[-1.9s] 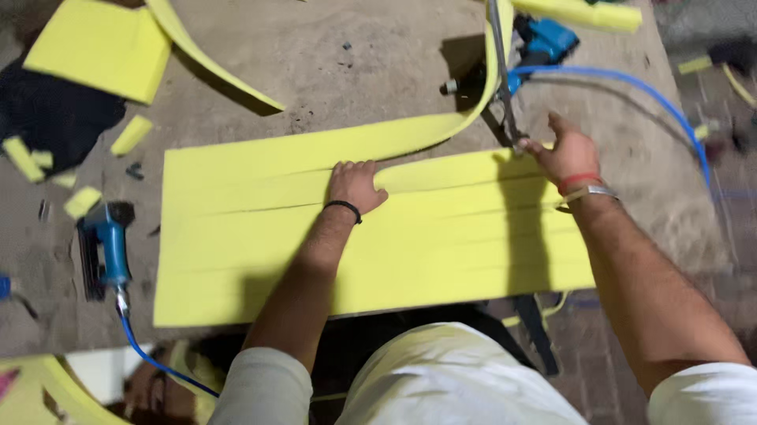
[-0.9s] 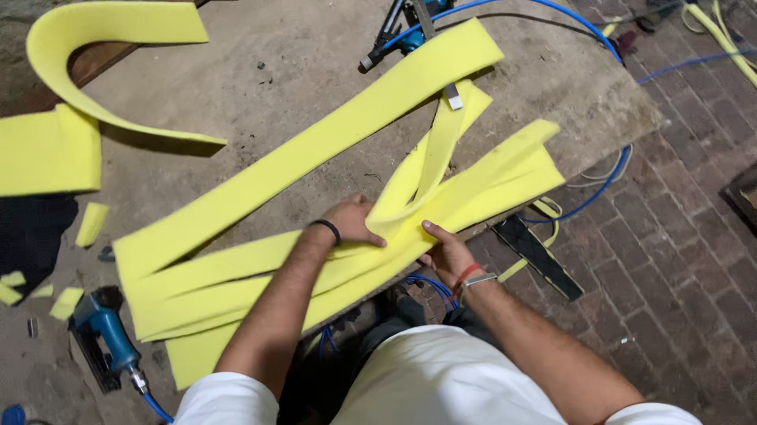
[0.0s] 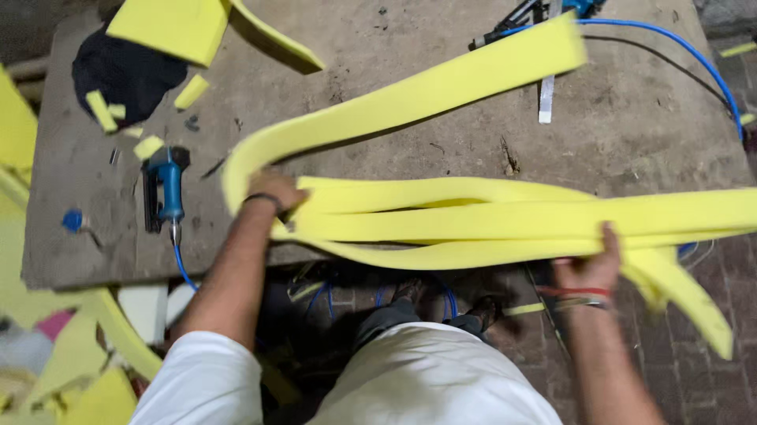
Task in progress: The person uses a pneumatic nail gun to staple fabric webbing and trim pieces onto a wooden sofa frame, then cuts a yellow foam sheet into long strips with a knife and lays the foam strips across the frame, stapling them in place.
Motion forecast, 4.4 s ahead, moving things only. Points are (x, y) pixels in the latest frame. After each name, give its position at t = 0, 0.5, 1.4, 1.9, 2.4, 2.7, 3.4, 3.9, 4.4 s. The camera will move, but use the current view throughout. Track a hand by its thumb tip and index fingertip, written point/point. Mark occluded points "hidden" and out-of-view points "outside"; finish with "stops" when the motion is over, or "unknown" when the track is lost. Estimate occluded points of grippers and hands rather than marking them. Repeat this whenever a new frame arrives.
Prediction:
yellow foam sheet cut into strips: (485, 222) (592, 342) outside hidden hidden hidden hidden hidden hidden
single long yellow foam strip: (396, 104) (306, 133) hidden hidden hidden hidden hidden hidden hidden
left hand: (308, 194)/(289, 189) (439, 188)/(446, 163) outside unknown
right hand: (607, 221)/(589, 215) outside outside unknown

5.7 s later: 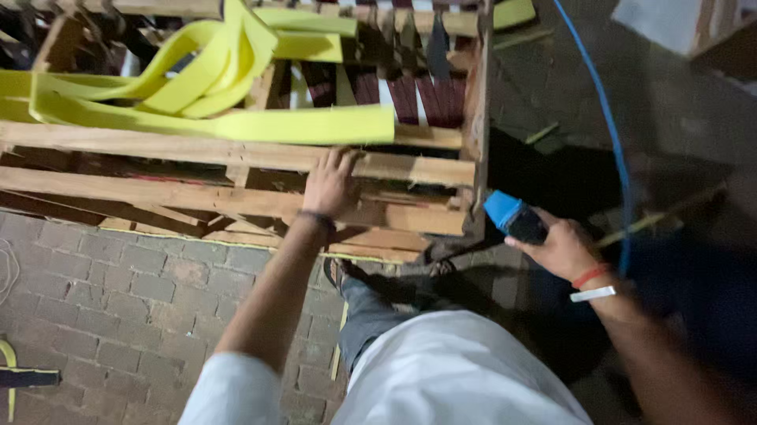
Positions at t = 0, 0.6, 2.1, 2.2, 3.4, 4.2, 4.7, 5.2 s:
yellow foam sheet cut into strips: (189, 89) (189, 87) (190, 103) (190, 102) (158, 100) (120, 104) (104, 96) (102, 92)
blue pneumatic staple gun: (520, 221) (528, 218) (519, 252) (516, 252) (404, 223) (327, 204) (311, 221) (323, 214)
left hand: (356, 182)/(355, 159) (353, 138)/(344, 120) (406, 211)/(408, 203) (410, 213)/(413, 196) (299, 220)/(305, 169) (226, 216)/(249, 162) (242, 218)/(255, 169) (200, 215)/(208, 163)
right hand: (513, 242)/(522, 212) (515, 236)/(539, 205) (499, 270)/(504, 267) (499, 270)/(500, 264) (396, 245)/(400, 242) (332, 230)/(345, 228) (312, 242)/(317, 234) (325, 245)/(346, 230)

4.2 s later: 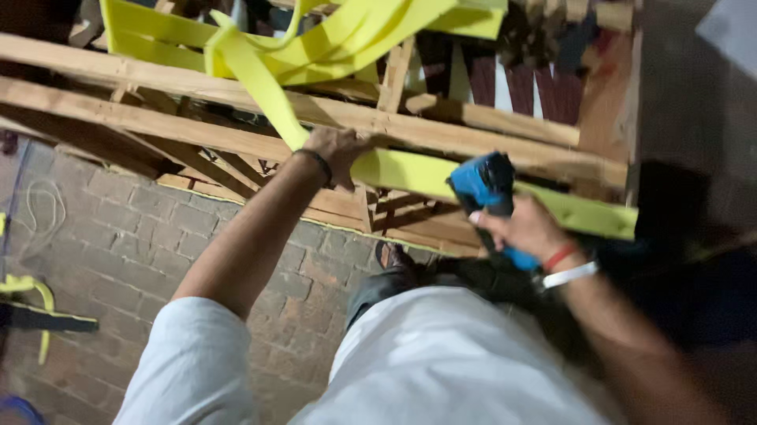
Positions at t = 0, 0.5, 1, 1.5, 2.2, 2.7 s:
yellow foam sheet cut into strips: (284, 65) (283, 58) (289, 56) (283, 36) (273, 41) (302, 75)
blue pneumatic staple gun: (491, 198) (467, 215) (477, 210) outside (347, 107) (381, 202)
left hand: (351, 194)/(382, 143) (364, 198)/(381, 150) (321, 189)/(335, 137) (302, 156)/(319, 115) (218, 118)/(216, 89) (262, 125)/(278, 113)
right hand: (476, 224)/(486, 224) (446, 234)/(448, 226) (459, 238)/(480, 226) outside (332, 125)/(348, 102) (356, 203)/(372, 207)

